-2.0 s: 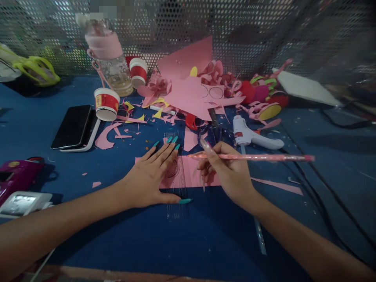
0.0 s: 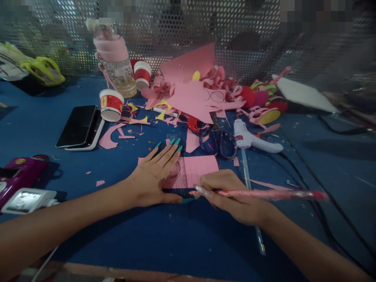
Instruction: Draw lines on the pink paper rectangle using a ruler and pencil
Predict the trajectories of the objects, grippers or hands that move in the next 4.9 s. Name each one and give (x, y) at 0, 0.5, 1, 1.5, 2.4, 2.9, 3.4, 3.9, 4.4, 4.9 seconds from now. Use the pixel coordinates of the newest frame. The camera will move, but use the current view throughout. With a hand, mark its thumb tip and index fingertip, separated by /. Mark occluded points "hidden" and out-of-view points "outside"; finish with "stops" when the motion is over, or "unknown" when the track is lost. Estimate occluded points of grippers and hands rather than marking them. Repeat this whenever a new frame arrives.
pink pencil: (257, 194) (231, 168) (234, 167) (230, 167) (227, 166) (237, 169) (255, 172) (255, 173) (233, 169) (245, 168)
right hand: (198, 187)/(223, 200) (208, 149)/(215, 154) (206, 156)/(217, 152) (219, 155)/(216, 156) (213, 157)/(214, 154) (214, 152)/(217, 152) (229, 145)/(224, 145) (214, 147)/(212, 151) (201, 155)/(198, 165) (209, 152)/(204, 162)

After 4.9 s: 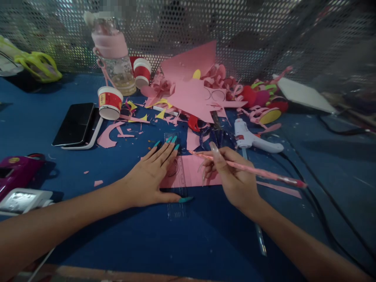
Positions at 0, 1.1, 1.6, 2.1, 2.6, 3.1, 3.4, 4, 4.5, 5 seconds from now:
pink pencil: (247, 168) (246, 170) (244, 171) (236, 170) (236, 170) (235, 170) (231, 170) (228, 183) (246, 193) (257, 198)
right hand: (211, 151)/(205, 162) (210, 154)/(205, 167) (207, 154)/(203, 168) (202, 156)/(200, 167) (204, 155)/(200, 168) (203, 156)/(201, 169) (199, 157)/(198, 168) (195, 162)/(195, 172) (201, 170)/(208, 191) (205, 181)/(209, 206)

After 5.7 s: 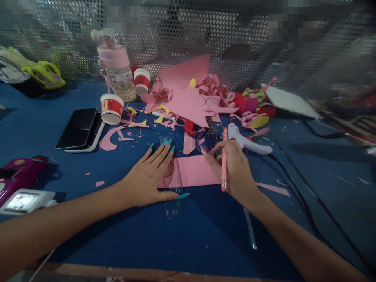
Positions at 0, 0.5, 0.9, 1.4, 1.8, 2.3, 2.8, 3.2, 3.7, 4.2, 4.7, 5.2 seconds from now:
pink pencil: (224, 159) (228, 155) (225, 155) (226, 158) (230, 156) (229, 157) (228, 157) (227, 157) (231, 157) (233, 155) (237, 158) (240, 160)
right hand: (205, 152)/(214, 153) (218, 152)/(220, 150) (219, 154)/(218, 152) (219, 152)/(218, 151) (220, 150)/(222, 148) (218, 151)/(218, 148) (217, 153)/(217, 148) (218, 153)/(217, 148) (217, 151)/(218, 146) (218, 150)/(219, 145) (218, 147)/(219, 144) (220, 147)/(218, 145)

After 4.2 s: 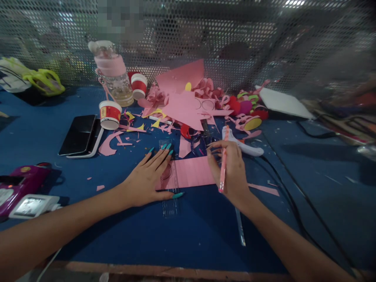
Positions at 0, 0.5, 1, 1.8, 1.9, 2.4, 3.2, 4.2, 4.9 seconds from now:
pink pencil: (224, 159) (227, 162) (229, 164) (227, 166) (227, 166) (228, 166) (228, 165) (232, 175) (214, 177)
right hand: (211, 154)/(211, 149) (210, 152)/(211, 148) (211, 151)/(210, 150) (210, 153)/(208, 152) (210, 153)/(208, 151) (211, 153)/(208, 153) (211, 152)/(208, 152) (209, 156)/(204, 166) (189, 161)/(194, 175)

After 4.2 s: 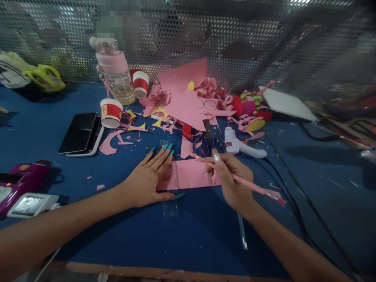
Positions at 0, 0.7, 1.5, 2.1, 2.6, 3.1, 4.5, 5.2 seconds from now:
pink pencil: (236, 178) (217, 179) (228, 175) (229, 175) (228, 175) (218, 177) (232, 205) (230, 164)
right hand: (212, 157)/(207, 167) (192, 162)/(196, 176) (204, 155)/(205, 172) (205, 155)/(205, 172) (203, 156)/(204, 173) (192, 160)/(196, 175) (195, 181)/(207, 205) (214, 151)/(211, 155)

